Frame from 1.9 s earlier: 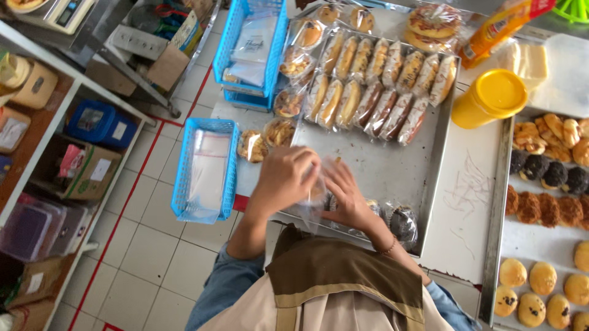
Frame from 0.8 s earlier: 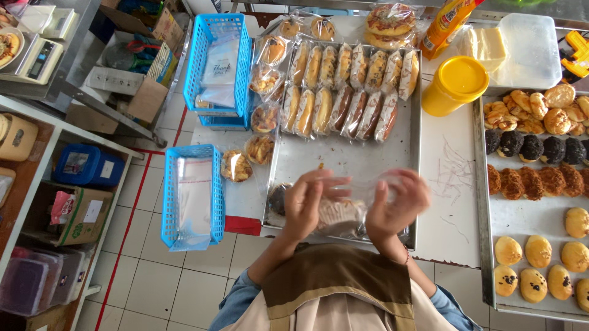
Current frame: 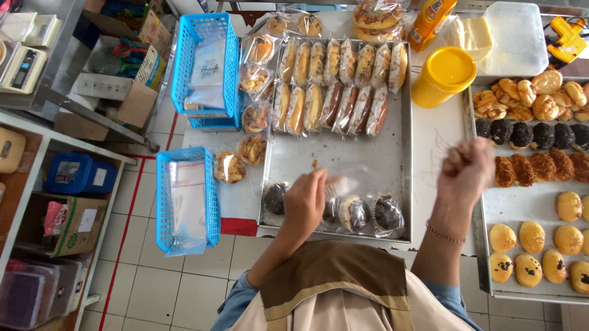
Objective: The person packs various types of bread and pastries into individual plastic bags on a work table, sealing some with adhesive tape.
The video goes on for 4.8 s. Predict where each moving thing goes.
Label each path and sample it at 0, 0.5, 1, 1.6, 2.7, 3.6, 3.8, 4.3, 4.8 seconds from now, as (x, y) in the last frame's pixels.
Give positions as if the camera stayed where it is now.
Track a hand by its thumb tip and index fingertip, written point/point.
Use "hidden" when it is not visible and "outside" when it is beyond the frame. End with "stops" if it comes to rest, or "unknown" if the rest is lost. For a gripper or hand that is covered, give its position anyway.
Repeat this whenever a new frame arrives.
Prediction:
bagged round pastry in paper cup: (331, 187) (336, 186) (340, 196) (342, 189) (335, 218) (404, 90) (397, 91) (396, 100) (396, 100)
bagged golden pastry in paper cup: (228, 166) (228, 166) (228, 166) (228, 166) (228, 166) (228, 166) (228, 166) (231, 165) (313, 172)
left hand: (325, 178)/(325, 169) (354, 178)/(335, 157) (322, 165)/(332, 164) (317, 181)/(319, 185) (326, 227)/(329, 211) (261, 151)/(249, 128) (244, 179)/(247, 154) (219, 162)/(217, 149) (299, 187)/(305, 168)
right hand: (478, 137)/(473, 150) (341, 183)/(348, 170) (369, 181)/(357, 172) (381, 191)/(372, 200) (355, 220)/(356, 222) (392, 78)/(416, 69) (392, 80)/(412, 66) (350, 140)/(359, 127) (312, 179)/(312, 155)

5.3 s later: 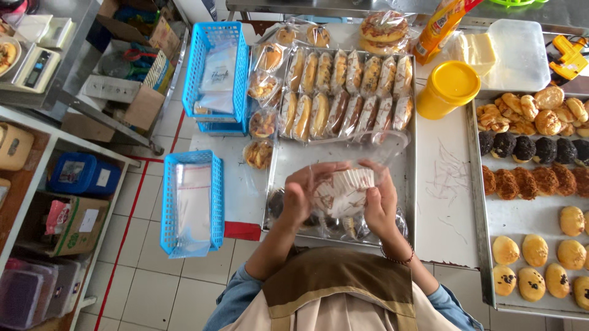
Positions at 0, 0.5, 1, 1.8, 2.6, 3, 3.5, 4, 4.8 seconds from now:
bagged golden pastry in paper cup: (343, 190) (341, 196) (334, 209) (345, 197) (344, 204) (312, 173) (330, 200) (350, 203) (334, 197)
left hand: (298, 185)/(334, 169) (330, 181)/(334, 172) (300, 179)/(314, 172) (344, 186)/(343, 169) (351, 191)/(353, 172) (328, 168)/(325, 157) (339, 190)/(314, 177) (321, 193)/(333, 181) (309, 199)/(312, 199)
right hand: (372, 184)/(364, 165) (357, 203)/(360, 199) (379, 192)/(378, 193) (378, 174)/(377, 168) (385, 163)/(378, 159) (454, 170)/(443, 175) (345, 198)/(348, 193) (389, 189)/(374, 193) (368, 209)/(363, 211)

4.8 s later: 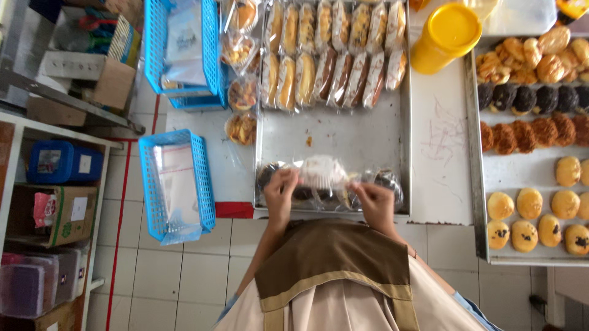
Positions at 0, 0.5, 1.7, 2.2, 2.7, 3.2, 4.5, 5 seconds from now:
bagged golden pastry in paper cup: (323, 172) (322, 185) (385, 119) (386, 105) stops
bagged golden pastry in paper cup: (242, 129) (242, 129) (242, 129) (242, 129) (242, 129) (245, 147) (330, 182) (310, 170)
left hand: (296, 178)/(299, 178) (298, 196)/(300, 200) (387, 125)/(373, 109) (354, 110)/(337, 85) (232, 162)/(233, 147) (229, 139)/(228, 134) (318, 182)/(316, 158) (300, 171)/(302, 148)
right hand: (358, 184)/(353, 186) (351, 197)/(349, 209) (420, 154)/(410, 163) (430, 155)/(420, 161) (387, 157)/(379, 164) (378, 167)/(370, 170) (470, 115)/(480, 127) (435, 134)/(445, 125)

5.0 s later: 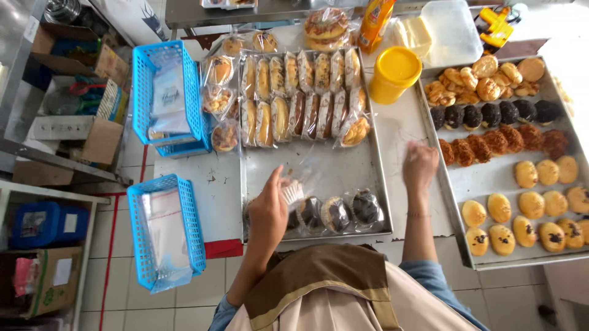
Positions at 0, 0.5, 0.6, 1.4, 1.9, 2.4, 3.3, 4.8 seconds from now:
bagged golden pastry in paper cup: (290, 190) (304, 175) (305, 176) (312, 207) (307, 171) (301, 176) (303, 172) (242, 163)
left hand: (279, 189)/(277, 168) (324, 184)/(311, 164) (334, 188)/(324, 167) (292, 182)/(303, 171) (274, 166)/(288, 171) (272, 187)/(282, 197) (277, 195)/(281, 184) (241, 153)/(218, 149)
right hand: (399, 148)/(406, 140) (303, 197)/(313, 168) (309, 183)/(329, 167) (334, 179)/(318, 182) (337, 162)/(329, 166) (320, 169)/(312, 168) (339, 167)/(341, 186) (324, 186)/(322, 175)

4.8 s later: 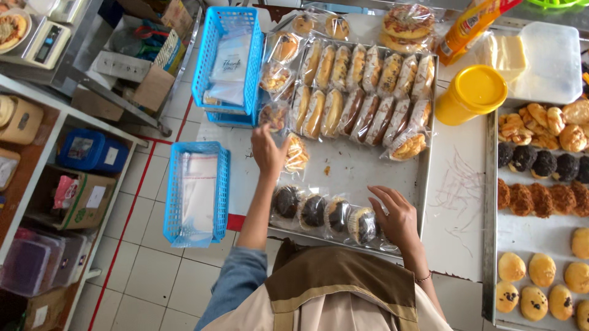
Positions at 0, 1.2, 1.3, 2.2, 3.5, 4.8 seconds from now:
bagged pastry with reddish topping: (272, 116) (357, 201) (358, 205) (379, 209) (364, 195) (373, 163)
left hand: (290, 137)/(269, 128) (336, 182)/(359, 177) (339, 186)/(361, 176) (371, 202)/(376, 175) (374, 184)/(352, 161) (322, 164)/(328, 173)
right hand: (370, 199)/(371, 188) (403, 205)/(403, 197) (394, 202)/(403, 199) (388, 171)/(389, 167) (352, 190)/(355, 185) (383, 184)/(381, 178)

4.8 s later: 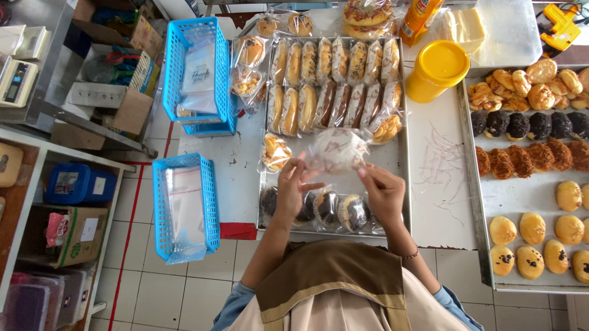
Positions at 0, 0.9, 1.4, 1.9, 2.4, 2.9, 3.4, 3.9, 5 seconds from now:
bagged golden pastry in paper cup: (275, 152) (275, 152) (277, 148) (265, 150) stops
bagged pastry with reddish topping: (337, 151) (328, 162) (313, 173) (283, 153) stops
bagged pastry with orange topping: (246, 83) (246, 83) (246, 83) (246, 83) (237, 85) (296, 178) (319, 191) (320, 195) (326, 186)
left hand: (300, 161)/(307, 169) (294, 175)/(301, 167) (270, 162)/(307, 161) (289, 151)/(271, 130) (250, 99)/(233, 103) (311, 135)/(306, 150) (307, 167)/(324, 154) (304, 172)/(322, 160) (343, 170)/(324, 149)
right hand: (360, 171)/(358, 165) (367, 173)/(366, 193) (331, 201)/(325, 199) (464, 180)/(459, 155) (431, 162)/(447, 145) (297, 192)/(320, 159) (330, 197)/(350, 167) (386, 180)/(400, 176) (327, 192)/(332, 178)

